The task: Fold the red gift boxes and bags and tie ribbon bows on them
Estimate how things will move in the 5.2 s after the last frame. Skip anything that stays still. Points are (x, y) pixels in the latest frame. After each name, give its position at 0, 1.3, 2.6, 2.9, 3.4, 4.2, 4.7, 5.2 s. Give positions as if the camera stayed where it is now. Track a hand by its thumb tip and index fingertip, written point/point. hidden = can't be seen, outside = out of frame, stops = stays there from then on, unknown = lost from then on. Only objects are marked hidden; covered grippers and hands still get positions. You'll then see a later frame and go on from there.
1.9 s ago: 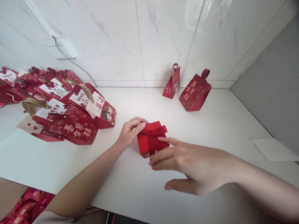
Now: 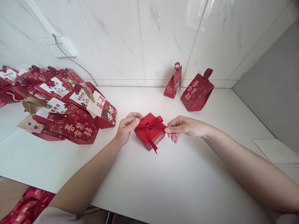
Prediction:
red square gift box with ribbon bow: (150, 131) (148, 128) (154, 111) (149, 108) (142, 108) (155, 125) (145, 127) (153, 133)
left hand: (139, 120)/(134, 131) (130, 112)/(128, 105) (145, 124)/(145, 115) (132, 117)/(148, 117) (128, 115)/(147, 119) (148, 140)/(150, 119) (137, 118)/(133, 106) (143, 111)/(140, 97)
right hand: (167, 131)/(170, 137) (162, 139)/(160, 109) (171, 115)/(161, 105) (169, 122)/(167, 104) (168, 123)/(165, 105) (176, 111)/(170, 108) (178, 110)/(172, 109) (176, 111)/(173, 110)

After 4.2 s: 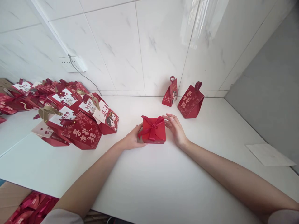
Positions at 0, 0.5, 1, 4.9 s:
red square gift box with ribbon bow: (154, 130) (145, 132) (152, 137) hidden
left hand: (148, 144)/(149, 125) (138, 123)/(135, 113) (143, 117)/(141, 106) unknown
right hand: (172, 117)/(167, 115) (174, 117)/(169, 116) (173, 118)/(170, 117) (162, 128)/(163, 123)

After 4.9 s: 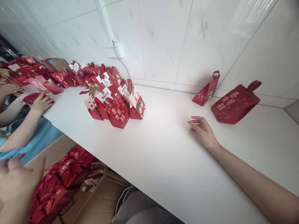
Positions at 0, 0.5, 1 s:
large red triangular gift bag with gold characters and loop handle: (235, 105) (235, 105) (220, 102)
right hand: (191, 122)/(192, 118) (219, 112)/(236, 103) (218, 108)/(226, 105)

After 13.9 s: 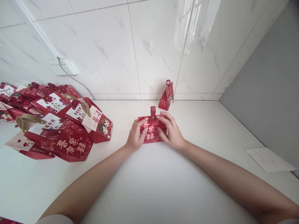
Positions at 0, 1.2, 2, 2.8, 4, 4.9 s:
large red triangular gift bag with gold characters and loop handle: (152, 129) (153, 129) (153, 128) (150, 121) (151, 121) (151, 124)
left hand: (147, 129)/(147, 119) (147, 129)/(147, 118) (147, 130)/(137, 115) (139, 119)/(146, 118) (140, 120)/(144, 120) (152, 132)/(143, 115)
right hand: (160, 129)/(157, 117) (161, 129)/(158, 116) (160, 129)/(169, 110) (160, 124)/(155, 118) (161, 123)/(156, 118) (160, 128)/(156, 116)

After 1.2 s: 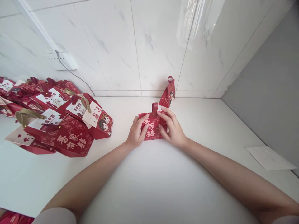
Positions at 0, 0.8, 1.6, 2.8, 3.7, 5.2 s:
large red triangular gift bag with gold characters and loop handle: (153, 126) (153, 125) (151, 118) (151, 118) (151, 121) (152, 124)
left hand: (147, 126)/(148, 115) (147, 127)/(138, 112) (139, 116)/(146, 115) (140, 117)/(145, 117) (152, 129)/(144, 111) (146, 127)/(149, 113)
right hand: (161, 126)/(158, 113) (160, 126)/(170, 107) (160, 121)/(155, 115) (162, 120)/(156, 115) (160, 125)/(157, 113) (159, 130)/(153, 116)

